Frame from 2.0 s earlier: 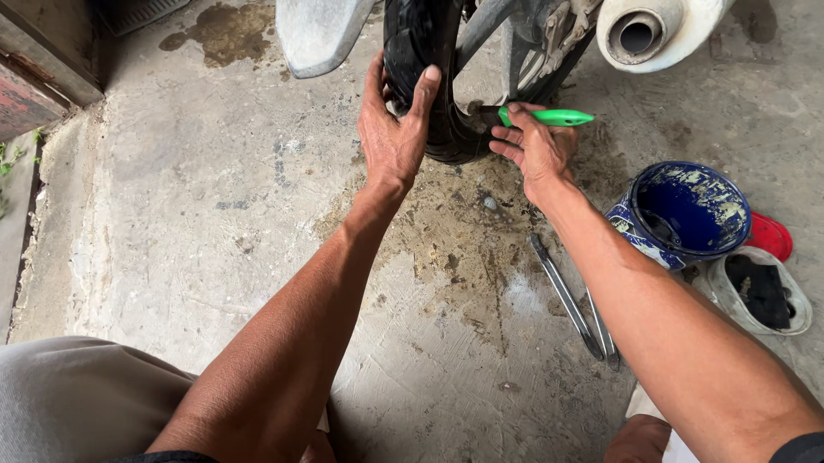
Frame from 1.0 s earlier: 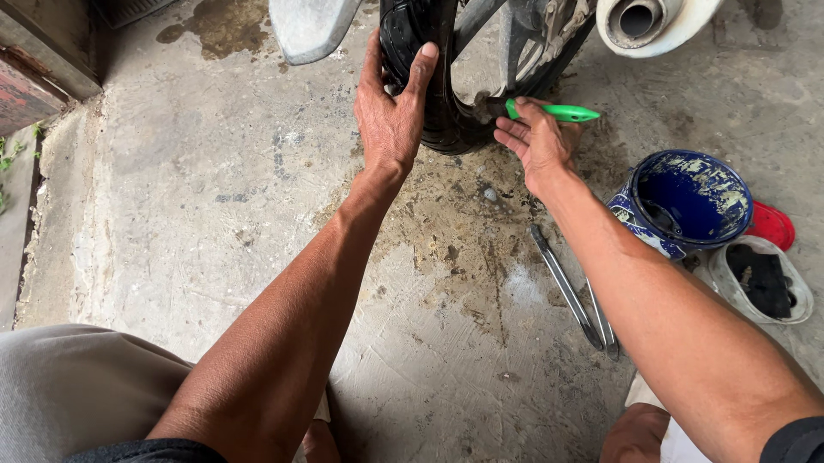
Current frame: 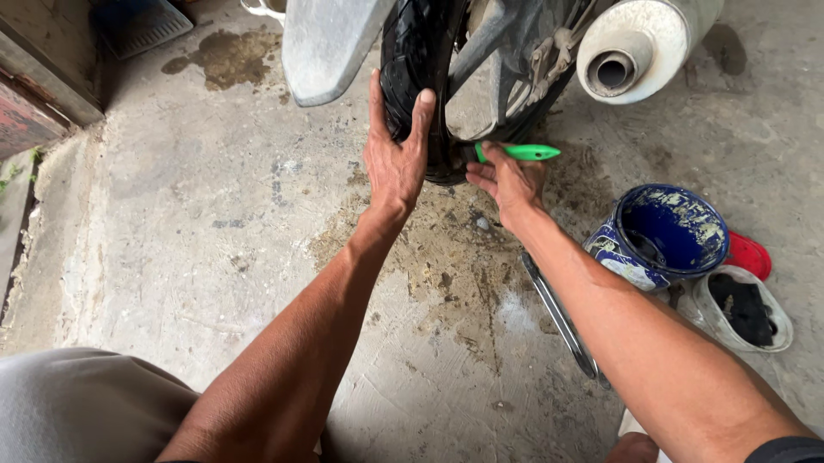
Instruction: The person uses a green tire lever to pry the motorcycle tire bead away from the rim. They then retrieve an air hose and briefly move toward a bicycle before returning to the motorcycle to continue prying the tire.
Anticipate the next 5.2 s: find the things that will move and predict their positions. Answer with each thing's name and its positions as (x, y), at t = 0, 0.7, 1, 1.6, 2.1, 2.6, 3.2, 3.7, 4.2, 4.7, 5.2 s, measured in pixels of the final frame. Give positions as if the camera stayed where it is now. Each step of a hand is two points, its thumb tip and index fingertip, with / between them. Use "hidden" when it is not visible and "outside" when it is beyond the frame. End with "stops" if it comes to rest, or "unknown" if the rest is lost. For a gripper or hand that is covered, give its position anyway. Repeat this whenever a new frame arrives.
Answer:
green-handled brush: (505, 152) (528, 166) (528, 167) (513, 152) (514, 144) (521, 138) (510, 142) (517, 150) (514, 141) (667, 145) (654, 223)
motorcycle rear wheel with black tire: (463, 77) (467, 71) (467, 71) (466, 76) (465, 76) (454, 76) (447, 74) (457, 83) (459, 92) (462, 84) (472, 68)
left hand: (429, 99)/(373, 73) (432, 90)/(374, 60) (432, 85)/(375, 57) (412, 93)/(376, 62) (424, 117)/(380, 79) (420, 126)/(380, 96) (427, 134)/(377, 100) (419, 132)/(376, 101) (422, 76)/(377, 57) (434, 103)/(375, 68) (434, 103)/(373, 70)
right hand: (487, 146)/(486, 144) (513, 161)/(511, 161) (511, 159)/(510, 159) (497, 144)/(495, 143) (494, 135)/(493, 135) (496, 131)/(500, 129) (489, 139)/(489, 137) (496, 146)/(495, 142) (490, 138)/(488, 135) (638, 143)/(657, 150) (638, 225)/(660, 218)

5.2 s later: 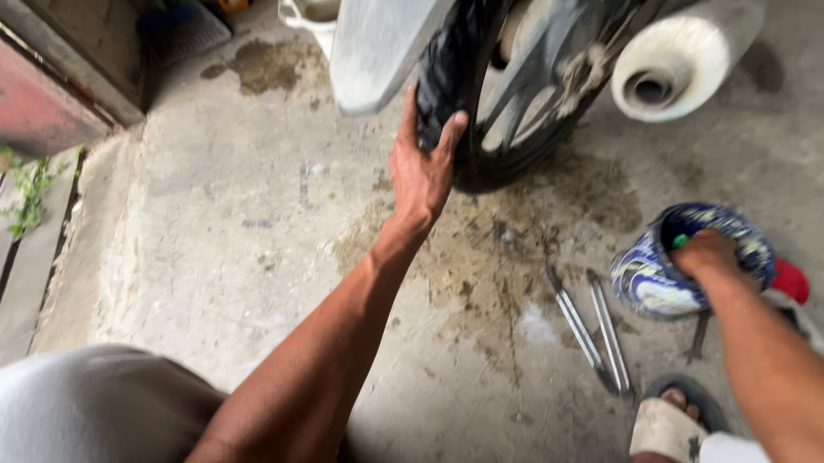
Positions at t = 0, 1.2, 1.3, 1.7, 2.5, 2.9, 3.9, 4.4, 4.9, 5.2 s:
green-handled brush: (681, 242) (536, 149) (524, 167) (542, 172) (542, 166) (540, 149) (530, 168) (547, 167) (531, 180) (556, 180)
motorcycle rear wheel with black tire: (505, 84) (494, 93) (491, 93) (495, 94) (497, 89) (496, 92) (498, 99) (497, 94) stops
left hand: (466, 116)/(407, 83) (476, 105)/(404, 86) (470, 123)/(399, 107) (469, 129)/(413, 108) (476, 96)/(407, 78) (467, 105)/(409, 80) (484, 50)/(428, 40) (472, 135)/(411, 123) stops
right hand: (665, 243)/(688, 237) (517, 146)/(514, 143) (513, 158)/(512, 157) (525, 165)/(525, 163) (524, 161)/(522, 156) (523, 144)/(519, 135) (514, 161)/(511, 156) (530, 158)/(528, 153) (515, 173)/(517, 169) (537, 171)/(538, 167)

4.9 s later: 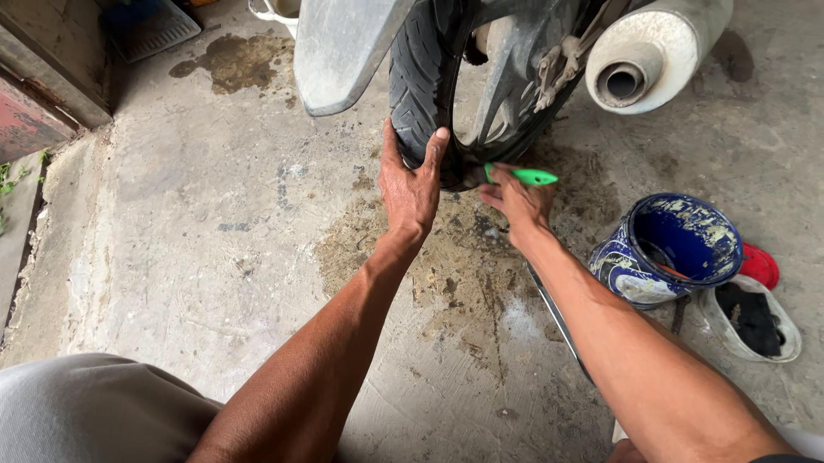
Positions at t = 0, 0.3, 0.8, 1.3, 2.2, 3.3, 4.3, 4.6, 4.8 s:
green-handled brush: (510, 175) (535, 174) (505, 175) (508, 174) (505, 173) (518, 120) (739, 204) (662, 236) (701, 215)
left hand: (447, 132)/(386, 122) (447, 132)/(385, 121) (448, 102)/(377, 88) (454, 139)/(382, 125) (456, 130)/(378, 109) (451, 141)/(386, 124) (453, 156)/(391, 140) (454, 147)/(382, 128) (455, 150)/(387, 129)
right hand: (494, 169)/(496, 165) (516, 166)/(517, 161) (488, 170)/(489, 167) (493, 167)/(490, 161) (489, 171)/(491, 165) (504, 126)/(506, 128) (711, 213)/(717, 225) (652, 249)/(680, 245) (692, 226)/(702, 239)

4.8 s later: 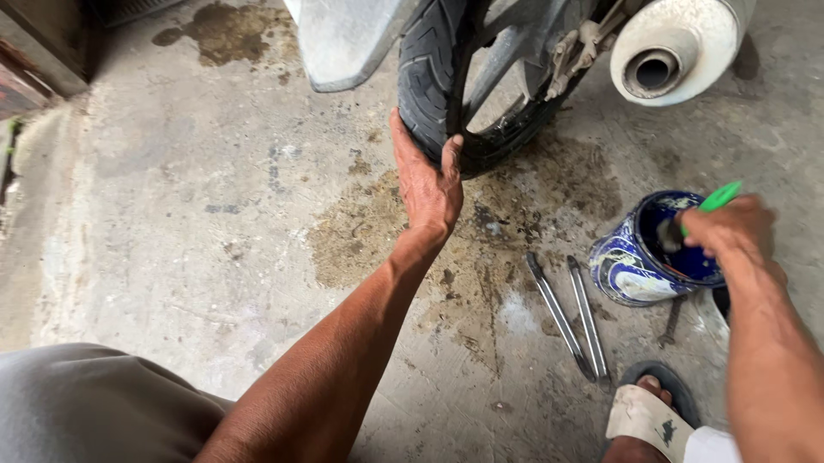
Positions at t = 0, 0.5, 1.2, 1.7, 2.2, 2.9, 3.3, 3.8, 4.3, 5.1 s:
green-handled brush: (702, 212) (550, 118) (550, 123) (619, 153) (719, 205) (690, 235) (687, 229) (679, 240) (675, 232) (657, 229)
motorcycle rear wheel with black tire: (483, 77) (470, 76) (467, 80) (476, 69) (485, 63) (487, 60) (485, 64) (484, 68) (485, 70) (454, 92)
left hand: (460, 137)/(389, 110) (455, 140)/(387, 115) (452, 145)/(387, 120) (457, 147)/(391, 130) (462, 169)/(398, 140) (443, 164)/(401, 136) (430, 170)/(400, 136) (430, 182)/(403, 138) (427, 180)/(404, 137) (482, 137)/(409, 70)
right hand: (691, 223)/(700, 236) (531, 112)/(534, 110) (535, 116)/(539, 120) (602, 146)/(604, 146) (705, 201)/(712, 210) (698, 219)/(707, 226) (700, 220)/(723, 218) (684, 232)/(693, 235) (677, 225)/(682, 230) (625, 242)/(645, 241)

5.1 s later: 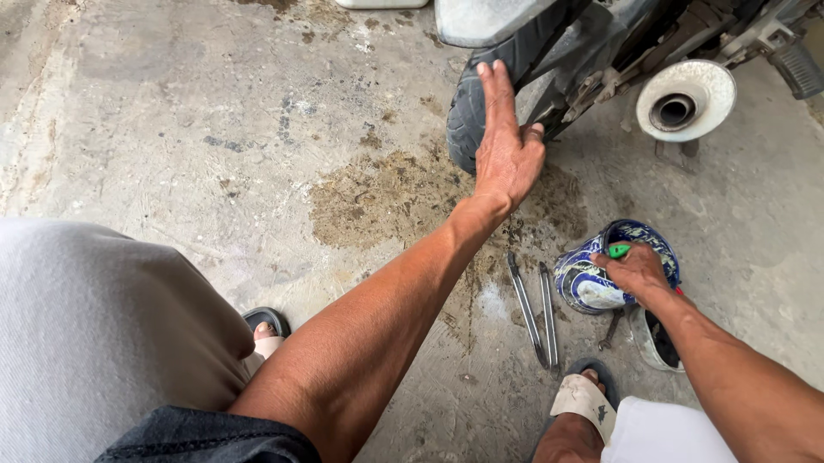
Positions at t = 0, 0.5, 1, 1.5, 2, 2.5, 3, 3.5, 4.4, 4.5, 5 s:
green-handled brush: (618, 251) (616, 242) (644, 222) (518, 123) (521, 141) (517, 143) (520, 148) (535, 169) (570, 179) (633, 193) (598, 249)
motorcycle rear wheel with black tire: (521, 85) (519, 86) (522, 79) (517, 75) (528, 67) (527, 67) (531, 70) (533, 72) (538, 73) (535, 76) (529, 81)
left hand: (531, 129)/(490, 56) (529, 133)/(467, 77) (535, 112)/(495, 37) (489, 121)/(458, 90) (486, 121)/(465, 85) (476, 120)/(462, 81) (476, 129)/(469, 88) (466, 134)/(462, 80) (472, 126)/(466, 74) (472, 127)/(467, 73) (464, 108)/(468, 60)
right hand: (592, 257)/(606, 260) (611, 239)/(609, 243) (647, 207)/(653, 228) (521, 127)/(521, 114) (514, 142)/(514, 126) (510, 148)/(508, 130) (516, 147)/(514, 138) (527, 169)/(529, 156) (564, 179)/(564, 176) (627, 179)/(624, 185) (587, 250)/(603, 257)

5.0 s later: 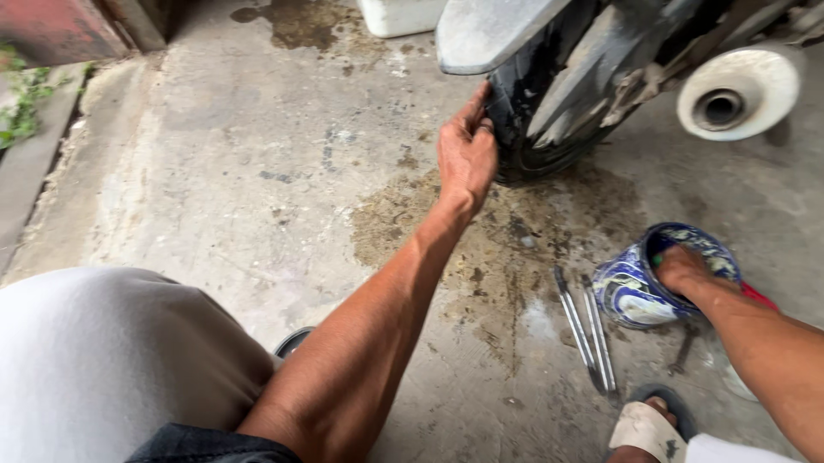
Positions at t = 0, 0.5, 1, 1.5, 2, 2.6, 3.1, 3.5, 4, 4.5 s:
green-handled brush: (659, 260) (679, 225) (542, 150) (532, 166) (571, 104) (556, 130) (564, 105) (542, 157) (569, 118) (539, 158)
motorcycle rear wheel with black tire: (551, 93) (556, 91) (554, 76) (560, 75) (556, 82) (555, 82) (553, 82) (555, 80) (554, 81) (548, 85)
left hand: (485, 127)/(486, 79) (484, 141)/(487, 95) (486, 116)/(491, 74) (489, 116)/(492, 75) (483, 112)/(480, 78) (492, 92)/(492, 67) (491, 84)/(497, 69) (485, 76)/(507, 77) (474, 69)/(497, 70) (507, 90)/(495, 65)
right hand: (647, 261)/(666, 268) (672, 208)/(680, 230) (527, 150)/(525, 138) (529, 161)/(524, 153) (559, 109)/(558, 89) (544, 134)/(542, 119) (550, 108)/(553, 92) (533, 158)/(532, 143) (554, 118)/(557, 101) (527, 146)/(524, 140)

